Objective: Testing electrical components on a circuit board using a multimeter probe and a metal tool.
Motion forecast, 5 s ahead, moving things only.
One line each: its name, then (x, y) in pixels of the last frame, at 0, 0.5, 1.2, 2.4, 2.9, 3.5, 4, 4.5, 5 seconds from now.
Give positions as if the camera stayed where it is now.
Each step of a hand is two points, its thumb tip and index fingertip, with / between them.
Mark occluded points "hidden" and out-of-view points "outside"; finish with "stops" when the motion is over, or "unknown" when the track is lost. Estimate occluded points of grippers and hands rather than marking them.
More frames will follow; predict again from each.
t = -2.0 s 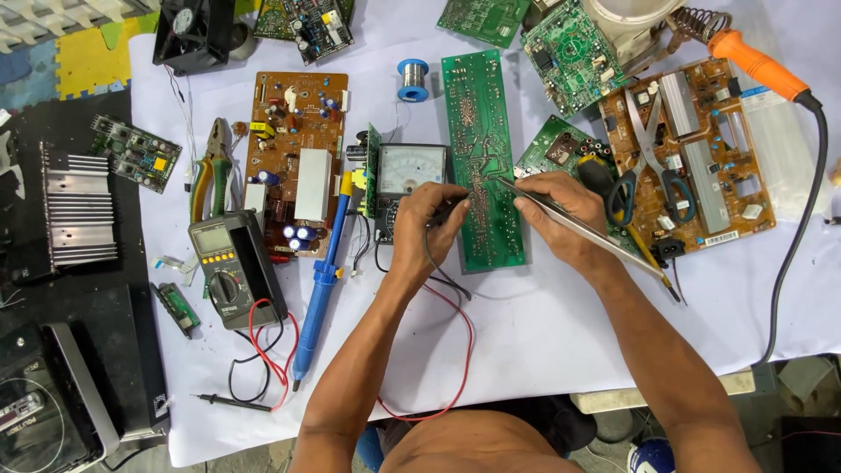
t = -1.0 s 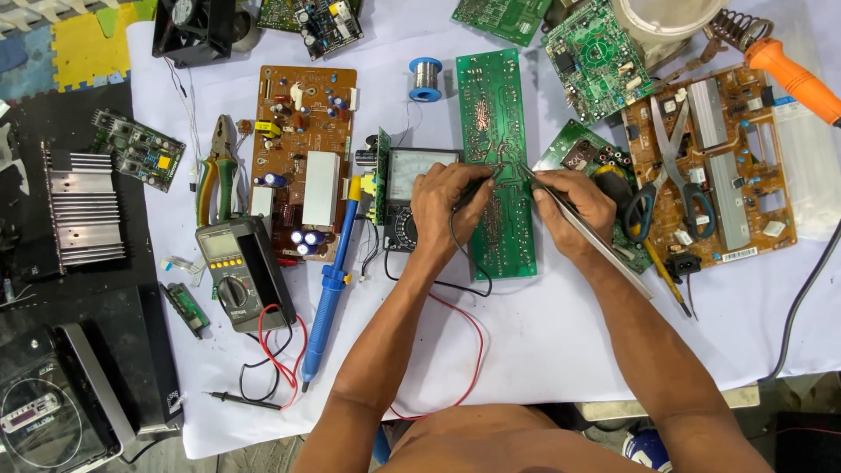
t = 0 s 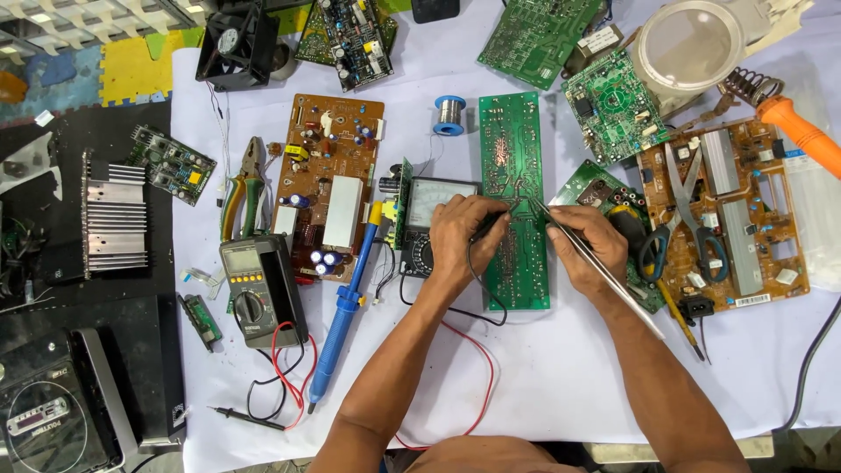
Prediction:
long metal tweezers: (599, 268) (595, 264) (594, 269) (588, 264) (589, 257) (590, 257) (586, 254) (585, 254) (596, 254)
left hand: (511, 214)/(508, 208) (506, 210)/(505, 205) (512, 213)/(509, 205) (502, 208)/(503, 203) (503, 207)/(502, 200) (502, 204)/(499, 195) stops
right hand: (550, 227)/(553, 216) (547, 226)/(550, 214) (545, 230)/(549, 219) (535, 235)/(536, 220) (544, 220)/(543, 204) (543, 221)/(545, 208) (541, 217)/(545, 199) (537, 221)/(538, 203) (543, 218)/(543, 204)

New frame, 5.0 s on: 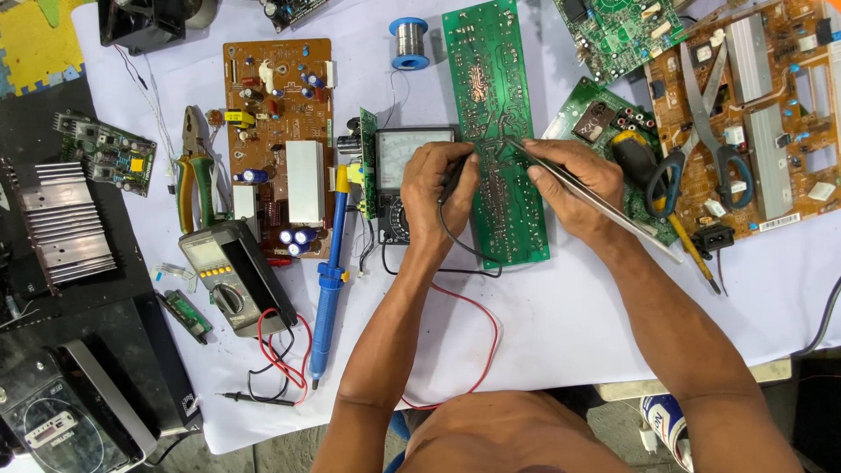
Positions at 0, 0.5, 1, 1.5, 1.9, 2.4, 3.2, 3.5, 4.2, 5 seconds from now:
long metal tweezers: (594, 200) (577, 203) (591, 207) (590, 209) (582, 205) (599, 204) (590, 211) (599, 207) (587, 218) (597, 210)
left hand: (472, 153)/(472, 146) (476, 153)/(475, 147) (482, 161)/(481, 157) (486, 162)/(487, 157) (485, 159)/(484, 153) (487, 159)/(485, 153) (488, 160)/(485, 155) (483, 162)/(482, 158) stops
right hand: (530, 164)/(529, 146) (527, 169)/(526, 146) (522, 180)/(517, 168) (528, 175)/(526, 160) (526, 177)/(525, 157) (542, 161)/(544, 144) (540, 165)/(542, 148) (536, 169)/(539, 154) (524, 182)/(524, 165) (527, 186)/(525, 173)

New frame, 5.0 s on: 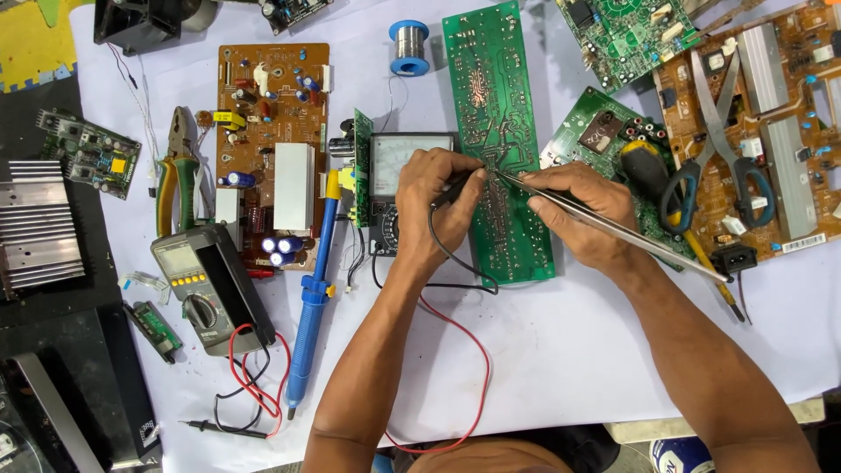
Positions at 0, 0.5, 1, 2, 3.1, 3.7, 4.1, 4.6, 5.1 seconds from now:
long metal tweezers: (610, 225) (624, 224) (615, 231) (627, 224) (630, 219) (625, 223) (632, 222) (633, 219) (639, 213)
black multimeter probe: (453, 188) (450, 189) (446, 191) (443, 197) (445, 204) (443, 201) (447, 205) stops
left hand: (480, 169)/(481, 167) (476, 169)/(478, 167) (476, 184)/(478, 183) (472, 197)/(473, 193) (479, 205)/(477, 199) (476, 204)/(475, 199) (481, 209)/(479, 203) (479, 211)/(477, 205) (480, 218)/(479, 214)
right hand: (532, 198)/(530, 184) (532, 203)/(529, 192) (524, 215)/(519, 200) (538, 206)/(532, 192) (538, 208)/(536, 197) (537, 207)/(534, 194) (538, 211)/(537, 202) (540, 211)/(536, 203) (539, 222)/(537, 213)

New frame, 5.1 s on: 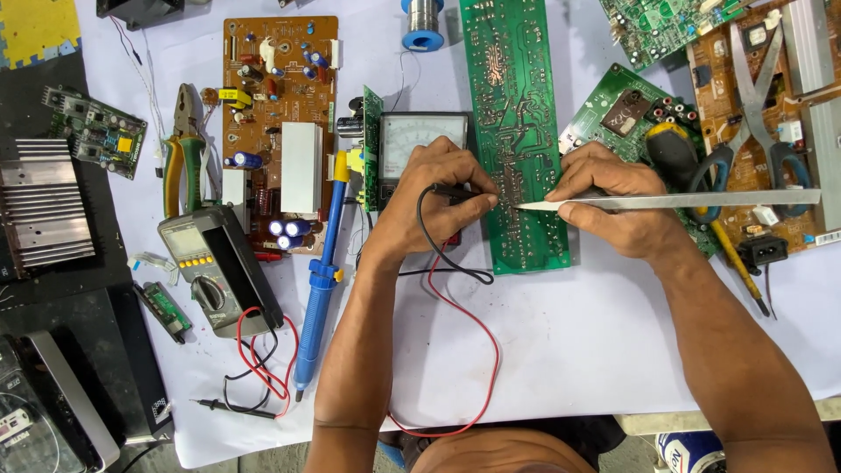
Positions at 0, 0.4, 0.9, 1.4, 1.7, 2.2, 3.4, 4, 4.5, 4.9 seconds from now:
long metal tweezers: (668, 201) (662, 201) (652, 203) (624, 213) (636, 212) (621, 218) (633, 215) (646, 204) stops
black multimeter probe: (460, 192) (459, 192) (458, 181) (452, 175) (454, 183) (455, 182) (455, 171) stops
left hand: (496, 203)/(495, 198) (496, 201)/(498, 196) (497, 182)/(497, 175) (487, 171)/(486, 166) (490, 184)/(486, 180) (490, 179)/(488, 175) (490, 158)/(489, 153) (493, 160)/(491, 154) (496, 162)/(494, 156) (497, 155)/(495, 149)
right hand: (557, 208)/(555, 199) (556, 203)/(553, 193) (557, 180)/(554, 165) (547, 190)/(543, 173) (550, 185)/(549, 170) (544, 190)/(544, 172) (545, 190)/(545, 171) (573, 158)/(576, 140) (564, 163)/(568, 148) (574, 153)/(578, 138)

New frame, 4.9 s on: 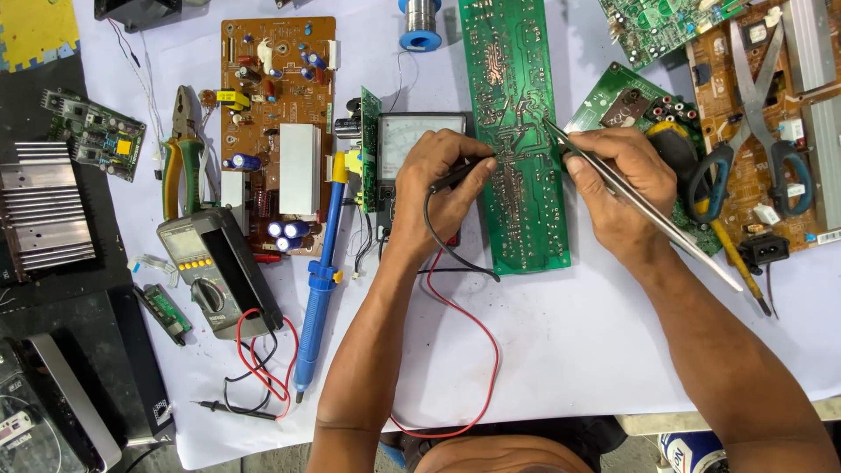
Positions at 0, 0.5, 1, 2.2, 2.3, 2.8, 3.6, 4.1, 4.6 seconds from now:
long metal tweezers: (641, 204) (626, 203) (627, 194) (617, 205) (619, 197) (619, 204) (616, 205) (637, 203) (616, 211)
right hand: (572, 154)/(576, 139) (563, 158)/(566, 139) (571, 152)/(575, 132) (556, 167)/(558, 137) (567, 158)/(568, 129) (557, 167)/(559, 143) (551, 175)/(546, 154) (558, 174)/(554, 158) (549, 178)/(547, 161)

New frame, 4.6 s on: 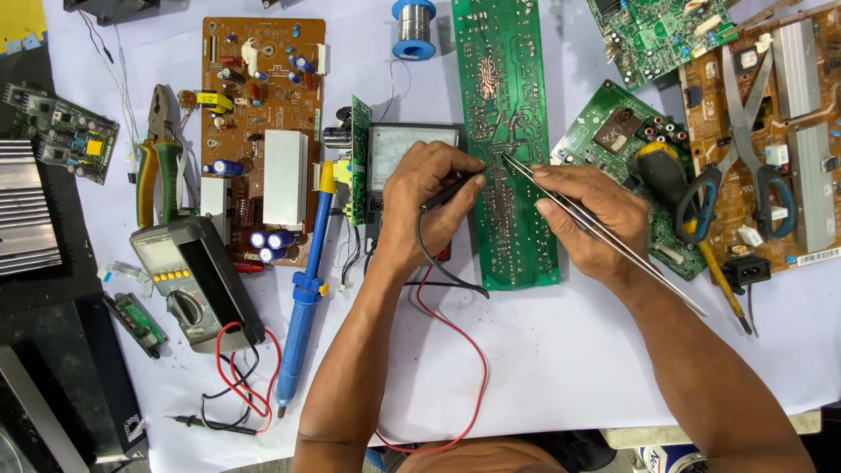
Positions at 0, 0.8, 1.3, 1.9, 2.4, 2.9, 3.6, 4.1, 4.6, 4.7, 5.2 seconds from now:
long metal tweezers: (605, 234) (625, 232) (641, 230) (652, 219) (647, 218) (647, 242) (597, 317) (628, 299) (637, 293) (640, 290) (630, 296)
black multimeter probe: (448, 191) (444, 195) (447, 194) (444, 205) (440, 196) (448, 201) (458, 260) (455, 276) (449, 280) stops
left hand: (484, 176)/(482, 167) (481, 184)/(482, 176) (484, 185)/(488, 179) (479, 209)/(482, 201) (478, 203)/(479, 196) (480, 207)/(480, 198) (485, 241)/(482, 231) (489, 257)/(488, 253) (484, 262)/(483, 258) (481, 271)/(480, 269) (483, 270)/(483, 263)
right hand: (539, 198)/(537, 180) (546, 202)/(542, 188) (549, 216)/(541, 203) (555, 223)/(547, 216) (553, 223)/(544, 218) (549, 236)/(538, 222) (522, 266)/(517, 253) (541, 261)/(533, 250) (544, 269)/(535, 260) (546, 264)/(535, 256) (538, 272)/(529, 261)

